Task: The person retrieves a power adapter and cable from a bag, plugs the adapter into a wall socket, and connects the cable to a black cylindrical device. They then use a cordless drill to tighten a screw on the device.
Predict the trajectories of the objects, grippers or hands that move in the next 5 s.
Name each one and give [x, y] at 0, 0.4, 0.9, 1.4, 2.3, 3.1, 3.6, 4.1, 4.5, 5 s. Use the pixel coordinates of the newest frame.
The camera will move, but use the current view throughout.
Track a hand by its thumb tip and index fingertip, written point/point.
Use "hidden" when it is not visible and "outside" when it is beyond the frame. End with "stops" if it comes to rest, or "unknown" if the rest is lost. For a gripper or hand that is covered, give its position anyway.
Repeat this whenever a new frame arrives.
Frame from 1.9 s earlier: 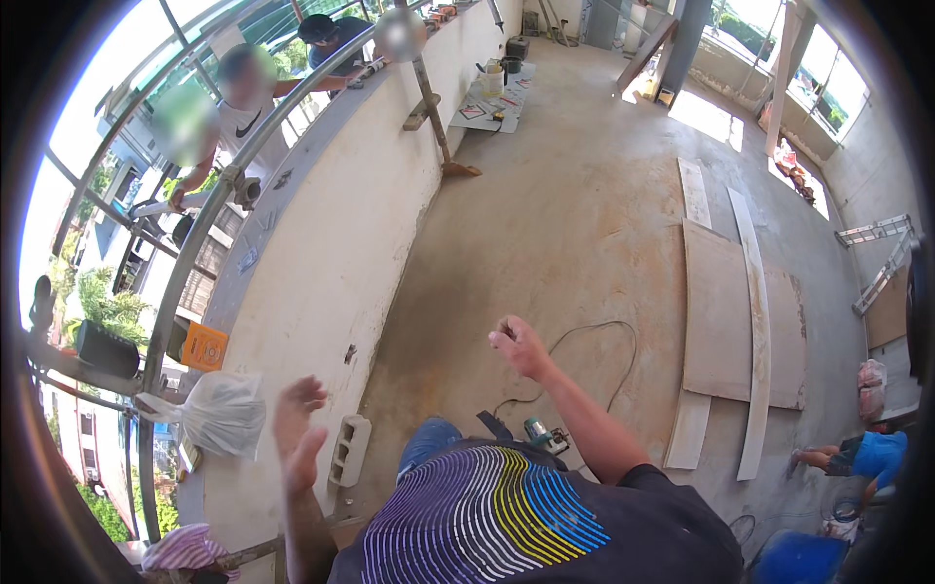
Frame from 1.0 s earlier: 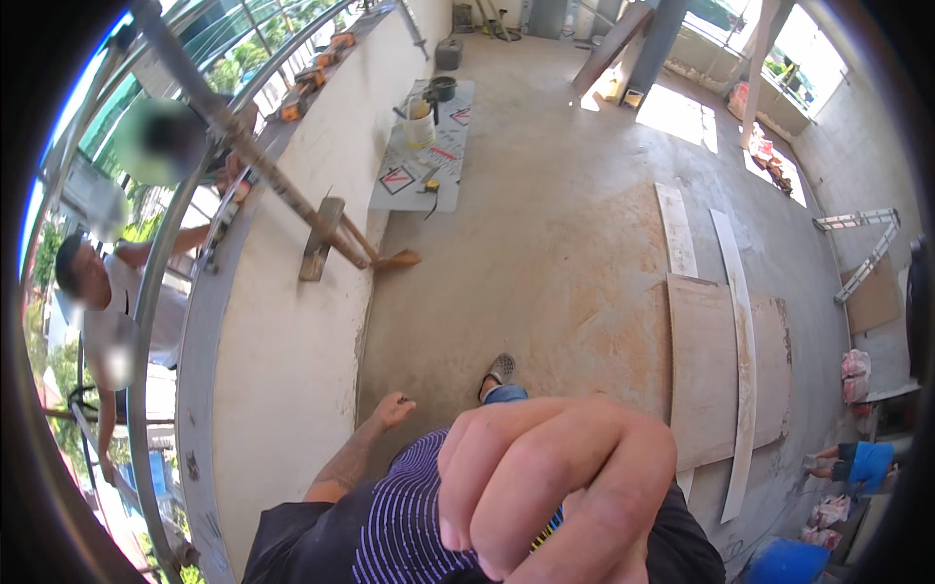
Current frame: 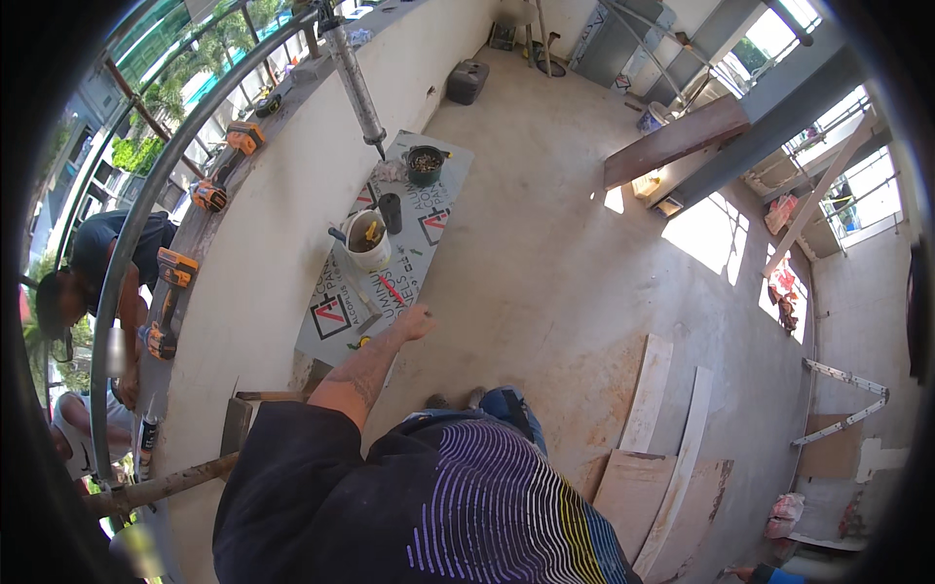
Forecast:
left hand: [433, 322]/[427, 315] [461, 297]/[452, 300] [483, 202]/[481, 227] [525, 64]/[518, 68] outside outside outside outside outside outside
right hand: [541, 486]/[542, 484] [599, 357]/[600, 357] [640, 197]/[640, 200] [636, 163]/[635, 169] outside outside outside outside outside outside

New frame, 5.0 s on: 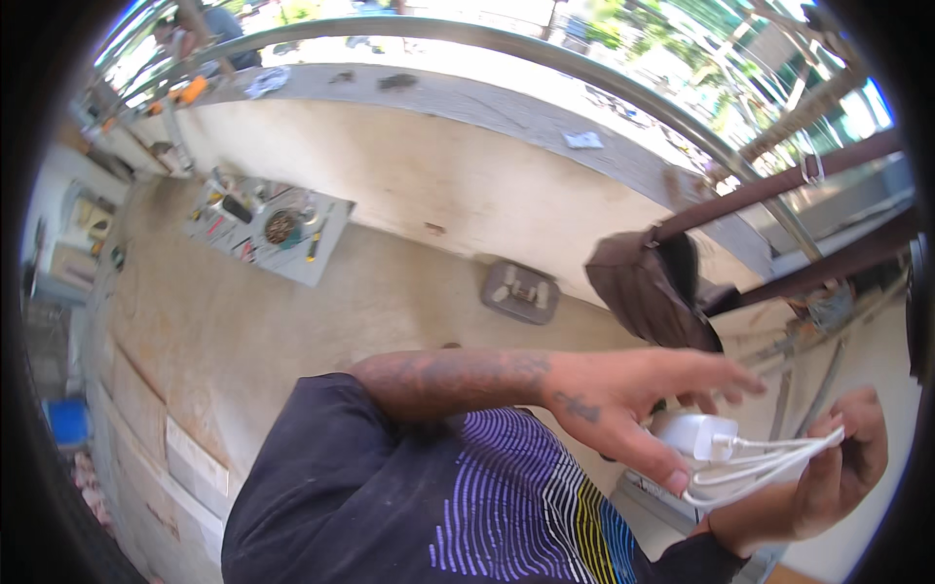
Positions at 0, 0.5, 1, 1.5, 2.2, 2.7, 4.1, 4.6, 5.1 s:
white power adapter with cable: [692, 439] [331, 369] [104, 380] [60, 397] [61, 361] [64, 295] [39, 314] hidden hidden
left hand: [671, 484]/[748, 384] [328, 400]/[356, 358] [108, 374]/[106, 370] [74, 422]/[74, 426] [63, 379]/[65, 378] [64, 294]/[64, 297] [39, 311]/[38, 316] [38, 326]/[39, 324] unknown
right hand: [823, 444]/[831, 434] [533, 379]/[531, 366] [305, 239]/[308, 237] [219, 239]/[222, 237] [141, 254]/[146, 254] [71, 289]/[74, 292] [45, 282]/[45, 283] [39, 287]/[39, 291] [55, 271]/[56, 272]

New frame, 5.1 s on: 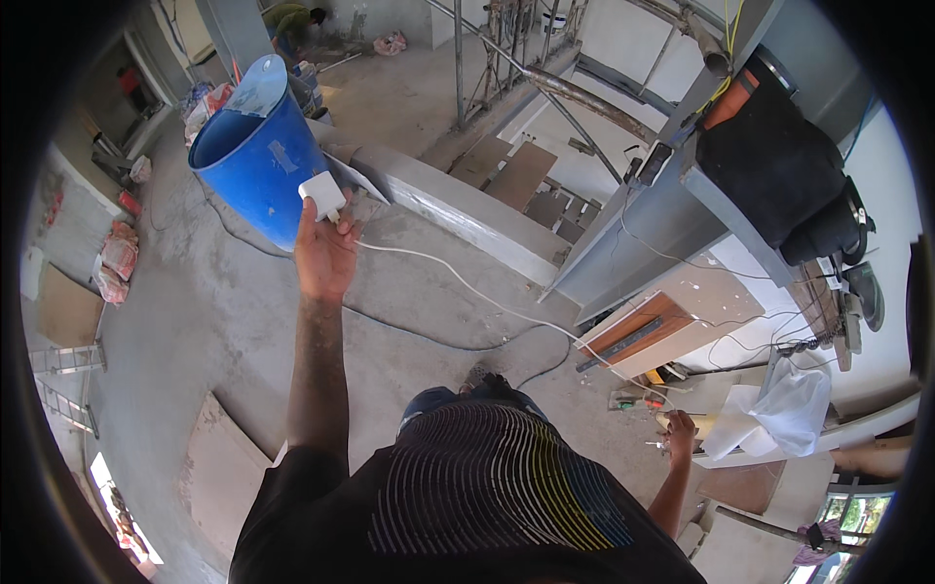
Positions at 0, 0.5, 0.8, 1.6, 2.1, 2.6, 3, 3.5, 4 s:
white power adapter with cable: [323, 196] [418, 48] [521, 52] [666, 168] [668, 168] [666, 174] [646, 174] stops
left hand: [303, 204]/[328, 184] [418, 37]/[436, 37] [527, 36]/[533, 41] [650, 149]/[666, 152] [653, 149]/[669, 153] [651, 154]/[670, 156] [624, 134]/[630, 134] [607, 366]/[613, 364] [589, 358]/[590, 348]
right hand: [671, 412]/[666, 414] [623, 408]/[627, 401] [619, 404]/[626, 402] [655, 194]/[675, 206] [656, 186]/[669, 195] [648, 190]/[669, 199] [619, 276]/[637, 283] [585, 367]/[593, 358] [629, 486]/[626, 479]

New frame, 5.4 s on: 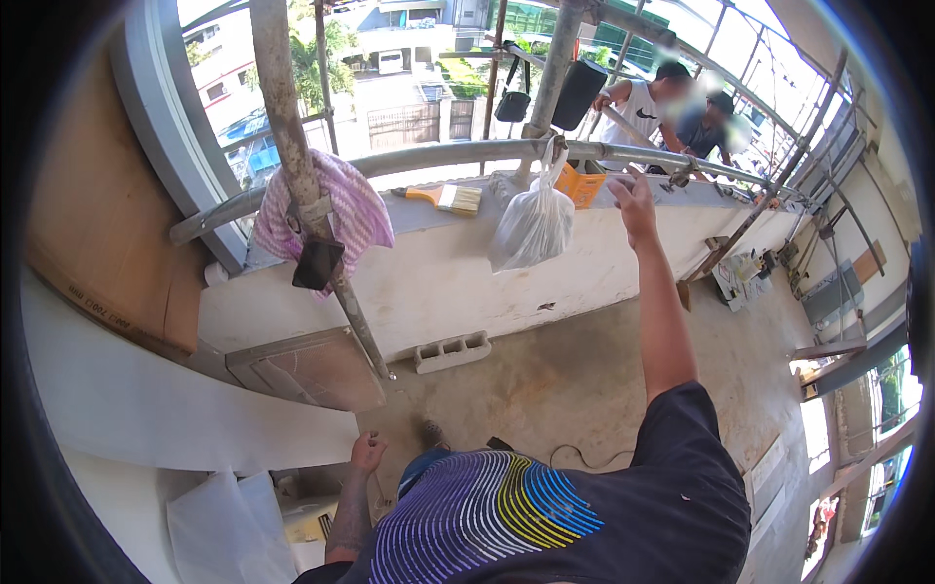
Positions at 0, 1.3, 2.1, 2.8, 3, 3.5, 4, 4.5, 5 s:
black cylindrical speaker with orange loop: [579, 95] [558, 171] [366, 468] [359, 489] [358, 491] [357, 494] [361, 498] [354, 501] outside
black smartphone: [317, 264] [317, 264] [314, 287] [317, 291] [316, 292] [314, 297] [311, 296] [318, 287] [320, 296]
left hand: [386, 444]/[375, 433] [439, 338]/[422, 326] [367, 467]/[341, 451] [359, 491]/[336, 475] [358, 493]/[335, 476] [357, 498]/[333, 481] [359, 501]/[337, 485] [356, 506]/[328, 490] outside
right hand: [611, 180]/[626, 166] [571, 163]/[538, 134] [333, 271]/[307, 285] [344, 266]/[301, 283] [346, 264]/[295, 276] [347, 269]/[290, 277] [344, 269]/[285, 267] [347, 256]/[303, 270] [358, 521]/[337, 524]

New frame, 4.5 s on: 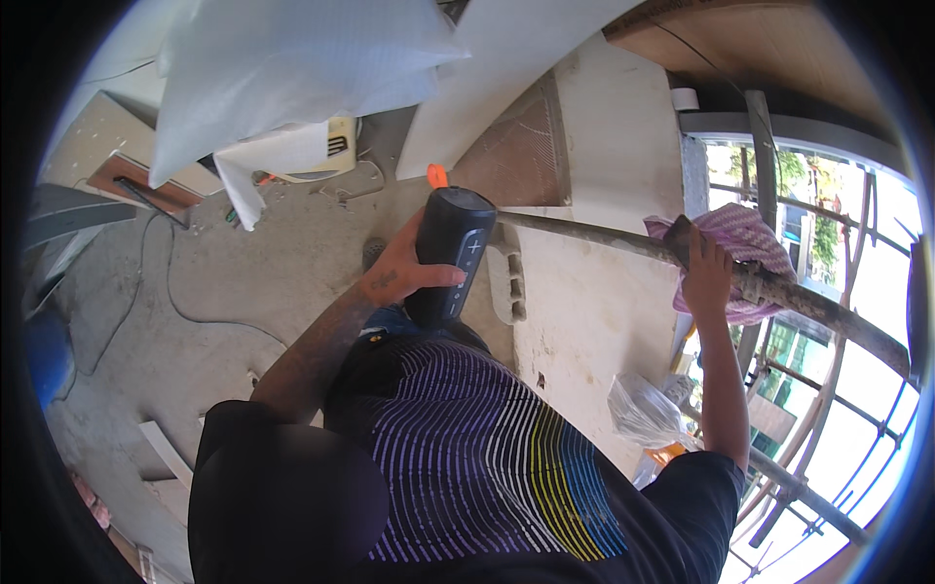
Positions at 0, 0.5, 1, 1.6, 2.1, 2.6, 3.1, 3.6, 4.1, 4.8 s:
black cylindrical speaker with orange loop: [449, 257] [326, 367] [181, 466] [67, 462] hidden hidden hidden hidden hidden hidden
left hand: [460, 278]/[458, 215] [356, 392]/[299, 309] [212, 494]/[160, 435] [91, 480]/[59, 436] unknown
right hand: [695, 271]/[698, 226] [423, 268]/[410, 229] [125, 419]/[133, 418] unknown

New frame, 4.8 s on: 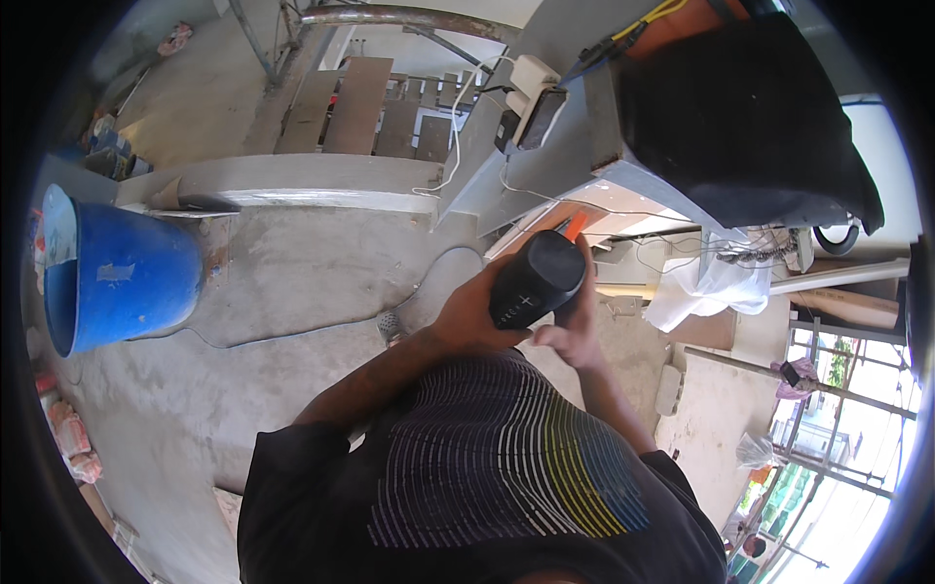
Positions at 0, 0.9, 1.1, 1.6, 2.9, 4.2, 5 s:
black cylindrical speaker with orange loop: [536, 280] [523, 310] [511, 310] [483, 304] [587, 376] [582, 410] [586, 359]
left hand: [526, 332]/[516, 256] [457, 277]/[470, 273] [429, 226]/[429, 220] [430, 212]/[430, 212] [551, 342]/[575, 331] [567, 364]/[565, 343] [545, 412]/[552, 313]
right hand: [540, 315]/[582, 237] [542, 317]/[574, 281] [537, 309]/[560, 284] [507, 297]/[517, 285] [613, 430]/[602, 374] [620, 415]/[595, 355] [611, 418]/[613, 359]

